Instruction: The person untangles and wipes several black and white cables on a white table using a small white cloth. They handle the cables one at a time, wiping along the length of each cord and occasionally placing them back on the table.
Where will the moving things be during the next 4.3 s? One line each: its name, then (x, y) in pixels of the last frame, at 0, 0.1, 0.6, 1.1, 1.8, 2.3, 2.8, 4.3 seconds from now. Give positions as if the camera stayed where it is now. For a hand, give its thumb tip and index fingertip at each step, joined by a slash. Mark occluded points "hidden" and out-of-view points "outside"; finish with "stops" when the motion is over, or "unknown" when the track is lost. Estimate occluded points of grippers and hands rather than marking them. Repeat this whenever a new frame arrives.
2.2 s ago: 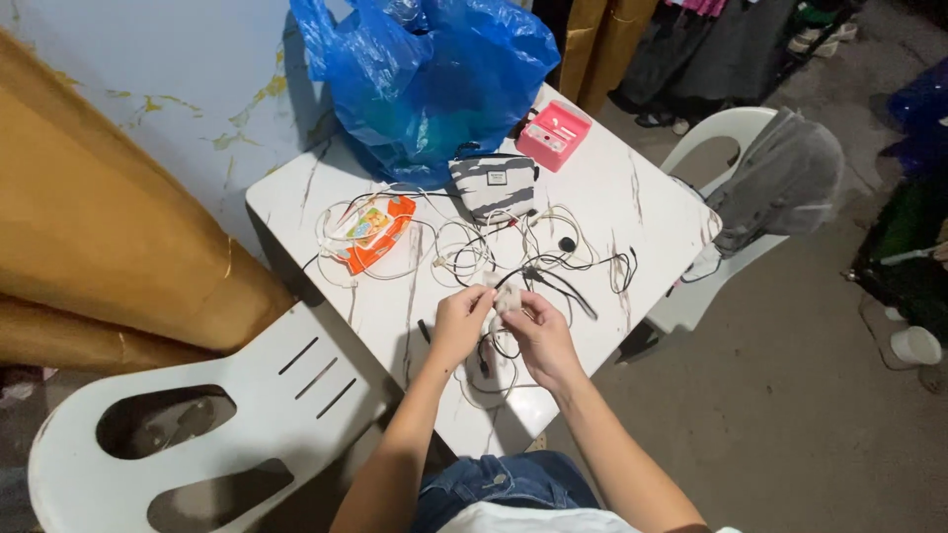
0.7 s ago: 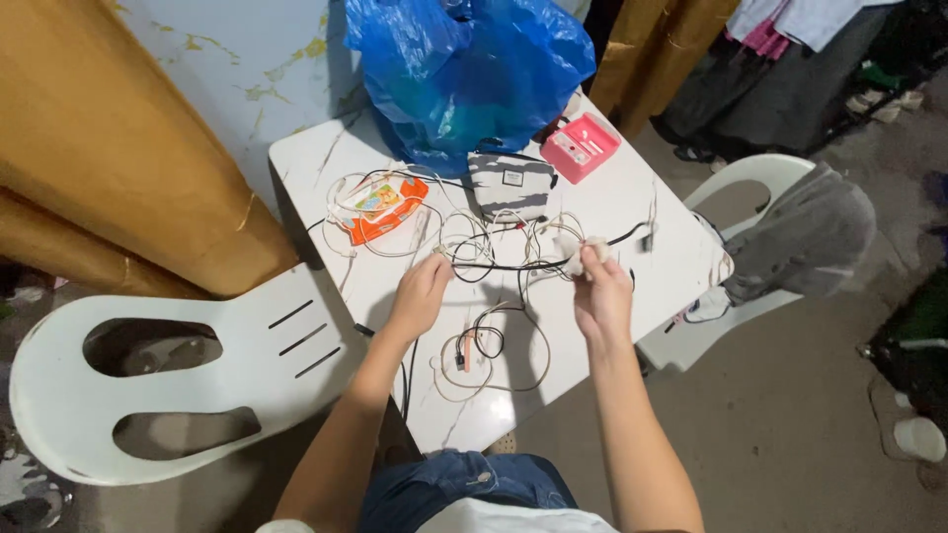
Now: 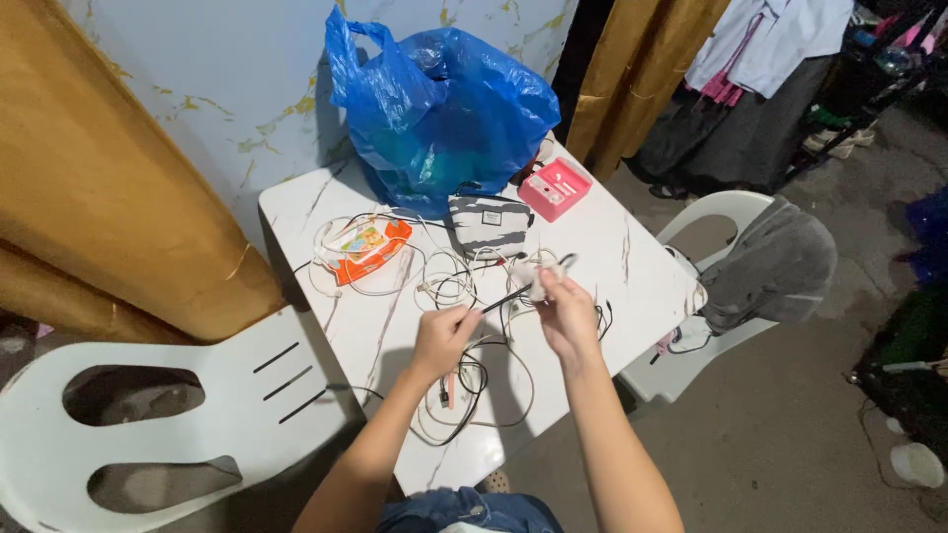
small white cloth: (541, 283) (549, 273) (567, 269) (500, 292) (495, 280) (478, 276) (474, 277) (470, 268)
black power cord with two-pin plug: (489, 308) (479, 318) (457, 328) (460, 371) (458, 371) (457, 381) stops
left hand: (477, 313)/(461, 329) (461, 325)/(450, 339) (439, 335)/(426, 347) (486, 276)/(490, 264) (477, 278)/(479, 261) (461, 279)/(468, 272) (464, 278)/(474, 280) (470, 278)/(478, 272)
right hand: (549, 276)/(544, 270) (563, 268)/(557, 263) (573, 265)/(567, 258) (490, 303)/(488, 298) (488, 276)/(494, 266) (474, 275)/(476, 265) (469, 274)/(464, 264) (477, 277)/(476, 271)

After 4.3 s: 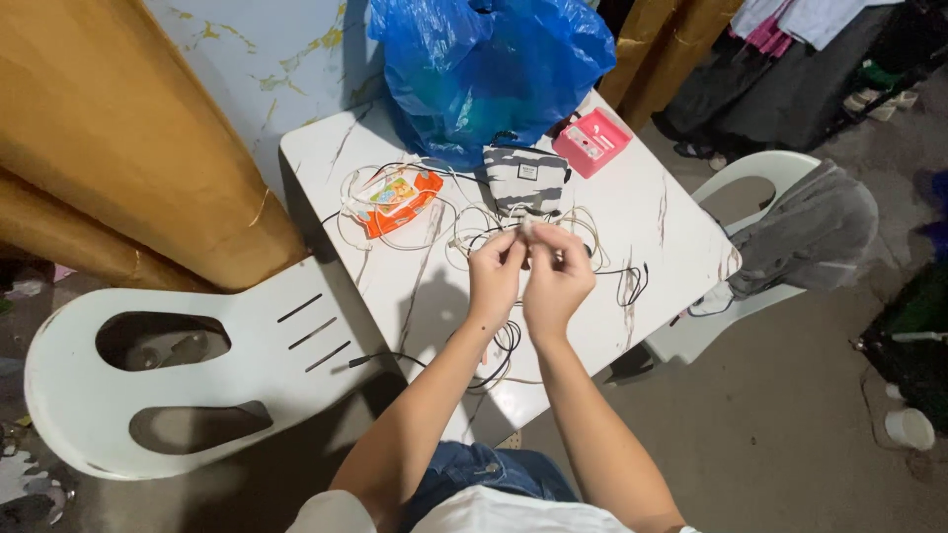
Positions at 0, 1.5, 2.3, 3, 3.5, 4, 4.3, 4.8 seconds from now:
small white cloth: (530, 230) (590, 221) (580, 235) (547, 214) (552, 211) (559, 215) (565, 209) (566, 230)
black power cord with two-pin plug: (507, 343) (535, 332) (528, 344) (502, 334) (504, 296) (503, 301) (496, 290) (492, 325)
left hand: (525, 241)/(531, 234) (566, 234)/(558, 218) (562, 241)/(556, 225) (523, 218)/(521, 198) (529, 218)/(522, 198) (533, 224)/(532, 201) (526, 231)/(520, 208) (529, 244)/(523, 222)
right hand: (537, 239)/(537, 233) (597, 234)/(595, 222) (571, 228)/(573, 223) (559, 213)/(549, 202) (557, 220)/(564, 204) (557, 215)/(555, 197) (569, 211)/(569, 197) (553, 229)/(565, 216)

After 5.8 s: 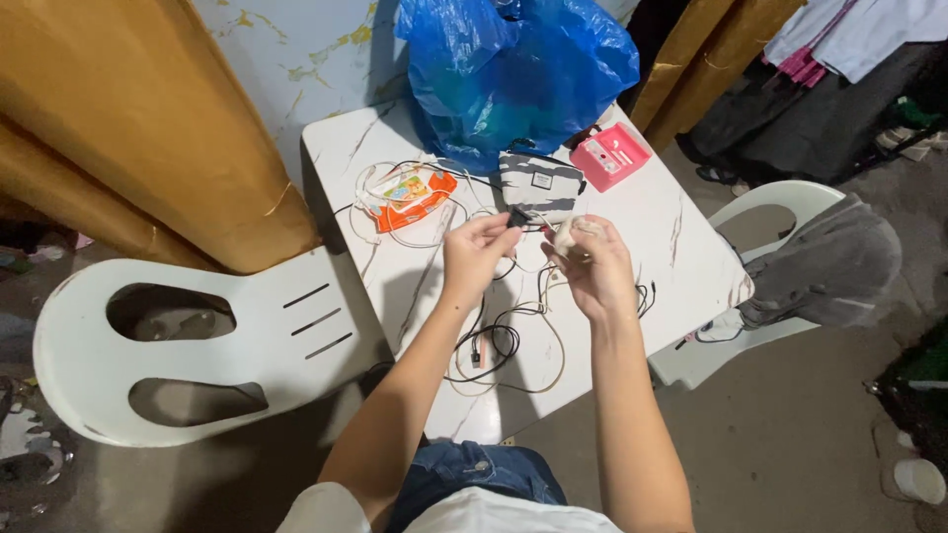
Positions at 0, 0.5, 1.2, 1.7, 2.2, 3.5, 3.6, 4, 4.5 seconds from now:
small white cloth: (570, 235) (577, 229) (560, 244) (550, 254) (482, 267) (566, 208) (575, 213) (596, 227) (583, 299)
black power cord with two-pin plug: (480, 318) (501, 323) (513, 345) (494, 307) (484, 253) (508, 135) (528, 143) (545, 184) (523, 233)
left hand: (515, 233)/(509, 215) (526, 247)/(537, 235) (529, 248)/(534, 243) (506, 220)/(518, 214) (502, 162)/(501, 151) (311, 134)/(318, 125) (344, 131)/(350, 124) (402, 195)/(407, 201) (399, 228)/(399, 226)
right hand: (576, 235)/(579, 225) (572, 234)/(581, 212) (548, 244)/(569, 230) (564, 246)/(561, 237) (480, 268)/(477, 261) (586, 182)/(570, 194) (596, 196)/(581, 202) (604, 215)/(606, 208) (581, 312)/(576, 292)

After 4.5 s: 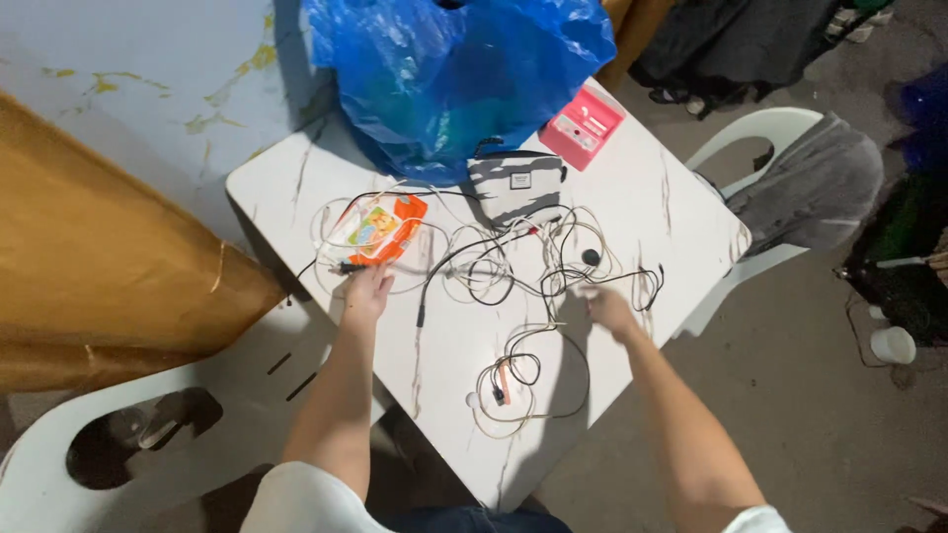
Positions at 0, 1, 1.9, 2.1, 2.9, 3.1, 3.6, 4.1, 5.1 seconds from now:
small white cloth: (587, 295) (604, 353) (635, 299) (641, 294) (578, 369) (587, 348) (575, 352) (605, 345) (513, 356)
black power cord with two-pin plug: (533, 281) (510, 292) stops
white USB cable: (478, 397) (478, 397) (478, 397) (478, 397) (478, 397) (487, 373) (562, 355) (486, 320) (508, 318)
thin black cable: (630, 275) (630, 275) (591, 347) (588, 346) (566, 342) (566, 342) (620, 391) outside outside
thin beige cable: (587, 376) (579, 347) (591, 367) (598, 372) (601, 417) (575, 464) stops
left hand: (373, 261)/(372, 257) (576, 396)/(565, 363) (540, 426)/(537, 424) (543, 410)/(540, 412) (548, 408)/(542, 406) (547, 376)/(546, 378) (561, 347)/(564, 347) (402, 303)/(414, 297) (500, 266)/(514, 257)
right hand: (588, 309)/(578, 288) (602, 354)/(596, 340) (642, 299)/(632, 294) (645, 300)/(631, 287) (578, 375)/(562, 365) (586, 352)/(582, 343) (563, 357)/(558, 344) (593, 355)/(591, 328) (501, 353)/(492, 350)

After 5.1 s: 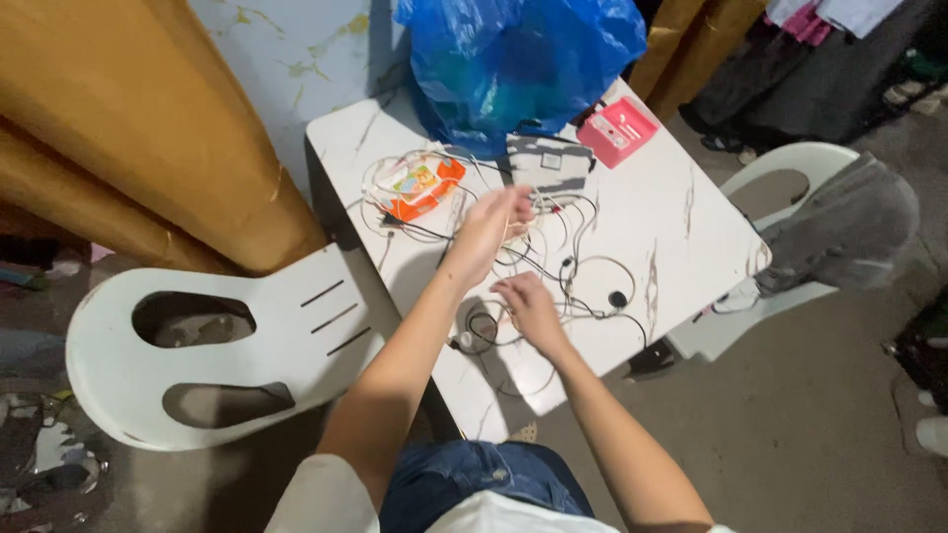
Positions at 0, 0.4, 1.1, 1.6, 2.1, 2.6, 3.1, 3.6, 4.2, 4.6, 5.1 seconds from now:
small white cloth: (512, 296) (571, 266) (536, 304) (520, 296) (506, 304) (493, 299) (509, 325) (514, 307) (509, 305) (553, 287) (541, 285)
white USB cable: (511, 255) (530, 273) (517, 289) (508, 296) (495, 304) (478, 305) (495, 307) (506, 288) (491, 310) (511, 305) (525, 283)
left hand: (509, 201)/(523, 199) (512, 318)/(520, 289) (509, 278)/(523, 267) (508, 294)/(514, 285) (496, 309)/(493, 302) (472, 312)/(472, 305) (494, 303)/(491, 306) (500, 307)/(500, 306) (481, 324)/(474, 321) (449, 343)/(442, 343) (520, 296)/(517, 292)
right hand: (502, 291)/(495, 289) (566, 250)/(555, 245) (541, 306)/(543, 296) (523, 294)/(517, 288) (514, 298)/(508, 295) (503, 291)/(496, 286) (510, 319)/(511, 312) (509, 312)/(501, 299) (514, 298)/(509, 292) (560, 279)/(558, 274) (544, 286)/(544, 275)

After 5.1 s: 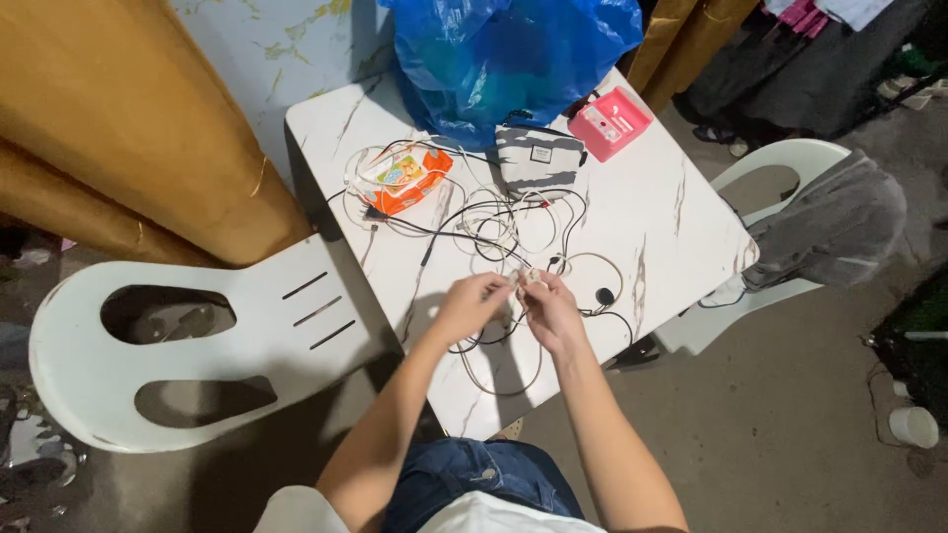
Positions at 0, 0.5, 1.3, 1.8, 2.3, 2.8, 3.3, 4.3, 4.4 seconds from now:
small white cloth: (527, 283) (539, 295) (520, 296) (565, 282) (612, 247) (548, 265) (514, 303) (610, 257) (599, 253)
white USB cable: (511, 283) (521, 287) (512, 287) (514, 294) (556, 245) (534, 267) (500, 299) (513, 304) (547, 274)
left hand: (506, 295)/(503, 290) (521, 288)/(521, 284) (508, 296)/(507, 303) (466, 323)/(461, 328) (478, 286)/(476, 286) (535, 274)/(529, 270) (499, 313)/(499, 317) (417, 307)/(419, 305) (443, 290)/(442, 278)
right hand: (530, 284)/(531, 272) (551, 303)/(547, 289) (527, 279)/(516, 282) (573, 266)/(568, 261) (623, 233)/(621, 225) (551, 265)/(549, 252) (520, 286)/(517, 284) (614, 242)/(613, 238) (603, 242)/(606, 235)

